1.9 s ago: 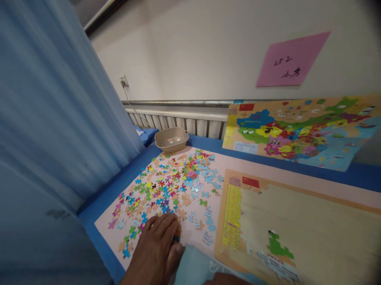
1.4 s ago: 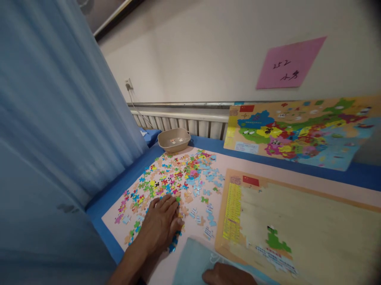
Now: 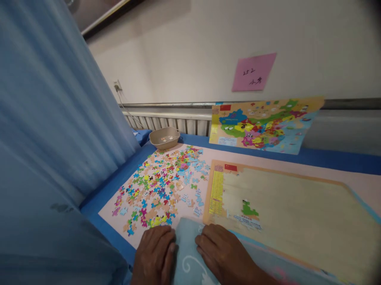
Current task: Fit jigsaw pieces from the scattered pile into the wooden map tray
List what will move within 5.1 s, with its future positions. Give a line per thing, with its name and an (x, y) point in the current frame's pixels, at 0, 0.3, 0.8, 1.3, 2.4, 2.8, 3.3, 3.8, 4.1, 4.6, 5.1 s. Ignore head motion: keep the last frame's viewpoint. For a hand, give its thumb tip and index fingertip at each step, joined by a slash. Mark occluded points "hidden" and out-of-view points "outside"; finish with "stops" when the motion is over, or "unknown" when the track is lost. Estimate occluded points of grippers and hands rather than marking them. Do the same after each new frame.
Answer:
light blue printed jigsaw piece: hidden hidden hidden (196, 190) (199, 191) (199, 190) (202, 192) (209, 206) (198, 196) (195, 191) (194, 191)
left hand: (170, 242)/(176, 235) (158, 229)/(164, 228) (181, 203)/(184, 209) (192, 194)/(197, 193) (198, 193)/(198, 193) (199, 190)/(198, 191) (200, 194)/(200, 194) (205, 205)/(205, 208) (198, 195)/(197, 197) (193, 191)/(193, 193) (190, 189)/(191, 192)
right hand: (198, 242)/(200, 251) (197, 242)/(200, 250) (207, 250)/(207, 255) (266, 202)/(259, 203) (260, 203)/(256, 207) (258, 201)/(255, 206) (259, 204)/(255, 207) (259, 204)/(255, 207) (258, 203)/(254, 207) stops

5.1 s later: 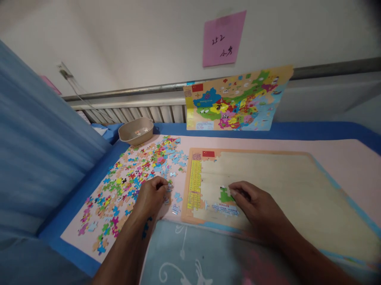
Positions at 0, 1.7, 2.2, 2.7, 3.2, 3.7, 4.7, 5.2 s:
tan and yellow jigsaw piece: hidden hidden (134, 210) (131, 206) (194, 219) (192, 217) (200, 219) (198, 218)
left hand: (166, 186)/(168, 188) (124, 217)/(127, 221) (127, 210)/(130, 213) (130, 208)/(131, 211) (185, 219)/(187, 226) (186, 214)/(191, 221) (195, 224)/(193, 230) (192, 221)/(194, 228)

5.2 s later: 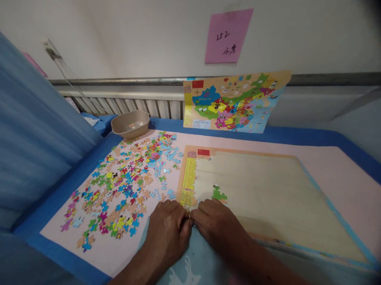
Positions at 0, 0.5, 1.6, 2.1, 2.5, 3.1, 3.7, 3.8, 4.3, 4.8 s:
left hand: (184, 218)/(186, 224) (183, 219)/(186, 225) (181, 211)/(181, 221) (179, 213)/(182, 221) (183, 225)/(188, 216) (185, 226)/(189, 214) (185, 227)/(189, 215) (185, 227)/(189, 215) (185, 224)/(190, 212) (186, 223)/(189, 214)
right hand: (194, 213)/(196, 223) (192, 215)/(197, 225) (194, 213)/(192, 215) (192, 213)/(192, 216) (194, 209)/(193, 215) (198, 213)/(195, 218) (201, 216)/(193, 217) (200, 215)/(193, 216) (199, 214)/(194, 217) (202, 218)/(195, 219)

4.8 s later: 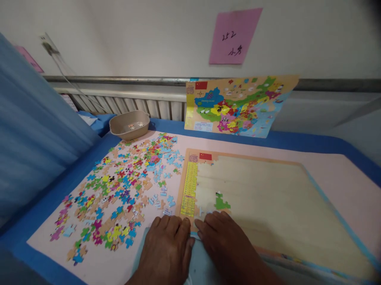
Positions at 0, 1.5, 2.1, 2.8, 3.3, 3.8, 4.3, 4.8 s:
left hand: (186, 234)/(190, 224) (190, 243)/(196, 242) (182, 246)/(181, 262) (189, 245)/(182, 259) (194, 249)/(188, 258) (194, 251)/(186, 261) (189, 250)/(184, 263) (190, 250)/(185, 263)
right hand: (204, 228)/(196, 229) (201, 226)/(200, 236) (202, 227)/(200, 234) (203, 223)/(198, 225) (214, 215)/(210, 218) (231, 199)/(225, 196) (236, 219)/(224, 202) (234, 221)/(222, 202)

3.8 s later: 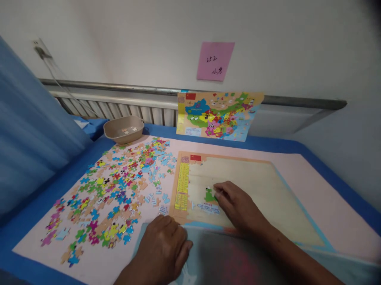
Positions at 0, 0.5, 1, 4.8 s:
right hand: (217, 192)/(213, 190) (222, 210)/(212, 196) (221, 211)/(210, 196) (219, 203)/(213, 198)

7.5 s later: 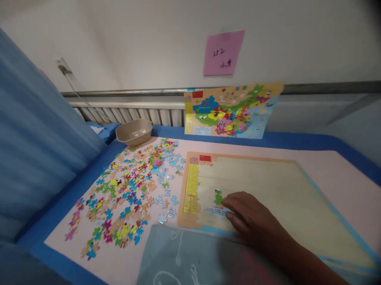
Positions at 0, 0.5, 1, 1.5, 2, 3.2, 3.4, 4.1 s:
tan and pale blue jigsaw piece: hidden hidden hidden hidden (166, 202) (189, 219) (196, 220) (204, 223)
right hand: (229, 208)/(222, 205) (228, 210)/(221, 207) (227, 208)/(220, 206) (227, 209)/(219, 204) (227, 209)/(220, 205) (226, 212)/(218, 209) (221, 219)/(213, 215) (206, 232)/(204, 223)

